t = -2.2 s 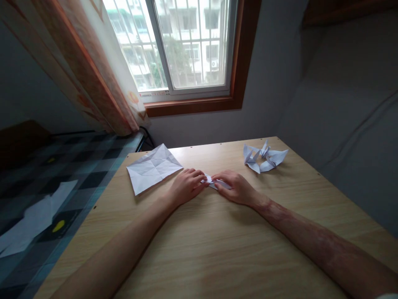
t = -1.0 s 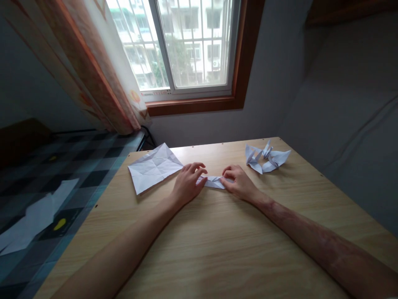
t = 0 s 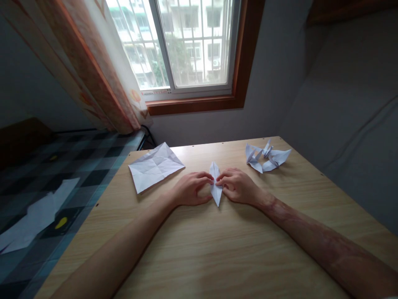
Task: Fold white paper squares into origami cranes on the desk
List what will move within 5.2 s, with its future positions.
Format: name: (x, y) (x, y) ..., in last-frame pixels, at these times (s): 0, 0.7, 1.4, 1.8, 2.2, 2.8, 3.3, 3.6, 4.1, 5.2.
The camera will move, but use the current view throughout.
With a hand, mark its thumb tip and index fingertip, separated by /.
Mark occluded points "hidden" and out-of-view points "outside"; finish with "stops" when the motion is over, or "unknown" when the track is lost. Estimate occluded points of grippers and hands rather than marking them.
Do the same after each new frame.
white folded paper crane: (216, 184) (214, 180) (215, 185) (216, 183) (215, 178) (211, 172) (213, 175) (216, 178) (216, 181) (215, 177)
left hand: (211, 197)/(216, 187) (214, 182)/(211, 187) (215, 189)/(213, 189) (215, 191)/(210, 172) (213, 188)/(209, 161) (211, 177)/(210, 177) (215, 180)/(212, 182) (216, 181)/(214, 183) (217, 179)/(212, 187) (217, 178)/(217, 178)
right hand: (223, 188)/(216, 188) (218, 183)/(221, 188) (223, 185)/(218, 189) (223, 184)/(216, 169) (220, 184)/(217, 163) (218, 184)/(216, 183) (219, 182)/(223, 187) (218, 186)/(223, 190) (218, 183)/(218, 189) (215, 180)/(217, 177)

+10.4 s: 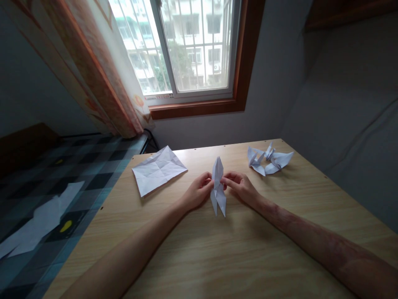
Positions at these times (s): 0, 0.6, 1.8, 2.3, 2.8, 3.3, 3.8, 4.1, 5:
left hand: (220, 181)/(216, 185) (221, 183)/(215, 186) (219, 181)/(216, 186) (223, 188)/(221, 183) (222, 188)/(221, 181) (223, 190)/(222, 181) (223, 190)/(222, 182) (222, 191)/(223, 183) (221, 183)/(218, 181)
right hand: (220, 181)/(221, 184) (217, 185)/(218, 187) (218, 183)/(223, 176) (220, 180)/(225, 174) (221, 180)/(224, 173) (221, 180)/(224, 170) (221, 180)/(224, 173) (221, 179)/(224, 173) (219, 187)/(220, 188)

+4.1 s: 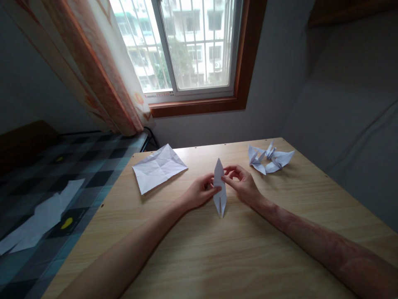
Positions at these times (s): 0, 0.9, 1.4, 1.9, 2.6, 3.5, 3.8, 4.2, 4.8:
white folded paper crane: (220, 187) (216, 181) (217, 175) (215, 174) (224, 193) (219, 198) (219, 197) (219, 185) (218, 186)
left hand: (223, 189)/(223, 182) (221, 182)/(218, 180) (214, 175)/(217, 173) (217, 178)/(216, 173) (217, 181)/(219, 180) (213, 200)/(217, 193) (215, 203)/(215, 195) (219, 192)/(214, 196) (214, 189)/(208, 191)
right hand: (222, 178)/(224, 171) (220, 185)/(220, 187) (223, 185)/(222, 187) (218, 182)/(221, 177) (222, 181)/(223, 183) (224, 199)/(216, 189) (223, 199)/(217, 196) (221, 190)/(223, 191) (219, 190)/(219, 178)

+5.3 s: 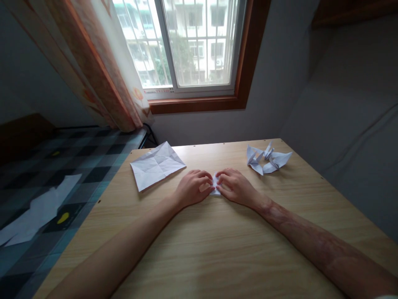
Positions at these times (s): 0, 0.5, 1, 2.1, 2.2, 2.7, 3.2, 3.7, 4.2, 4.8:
white folded paper crane: (215, 185) (215, 185) (217, 184) (216, 185) (216, 186) (218, 185) (218, 174) (214, 169) stops
left hand: (214, 188)/(212, 187) (214, 194)/(214, 186) (214, 195)/(215, 186) (213, 189)/(214, 186) (212, 187)/(214, 188) (211, 188)/(214, 187) (211, 179)/(209, 180) (213, 177)/(207, 178) (217, 181)/(217, 180) (215, 181)/(210, 178)
right hand: (218, 187)/(218, 186) (217, 191)/(217, 184) (215, 194)/(215, 175) (218, 186)/(218, 187) (218, 186)/(218, 187) (219, 186)/(221, 186) (218, 181)/(226, 163) (218, 178)/(221, 175) (217, 179)/(216, 180) (218, 180)/(222, 170)

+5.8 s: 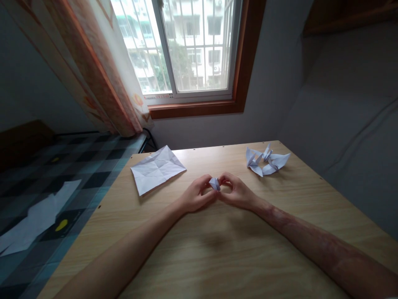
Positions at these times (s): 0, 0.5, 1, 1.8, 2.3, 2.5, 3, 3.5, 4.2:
white folded paper crane: (215, 184) (215, 184) (215, 183) (216, 184) (214, 176) (214, 175) (213, 177) (213, 181) (216, 181)
left hand: (219, 191)/(216, 190) (218, 186)/(216, 192) (219, 189)/(220, 190) (216, 181)/(211, 191) (209, 173)/(209, 183) (207, 172)/(207, 181) (207, 173)/(205, 177) (210, 184)/(209, 178) (217, 188)/(217, 186)
right hand: (215, 192)/(218, 188) (220, 184)/(219, 191) (223, 178)/(216, 188) (221, 182)/(221, 190) (227, 173)/(227, 180) (230, 171)/(229, 181) (228, 173)/(227, 183) (225, 175)/(228, 180) (219, 185)/(217, 183)

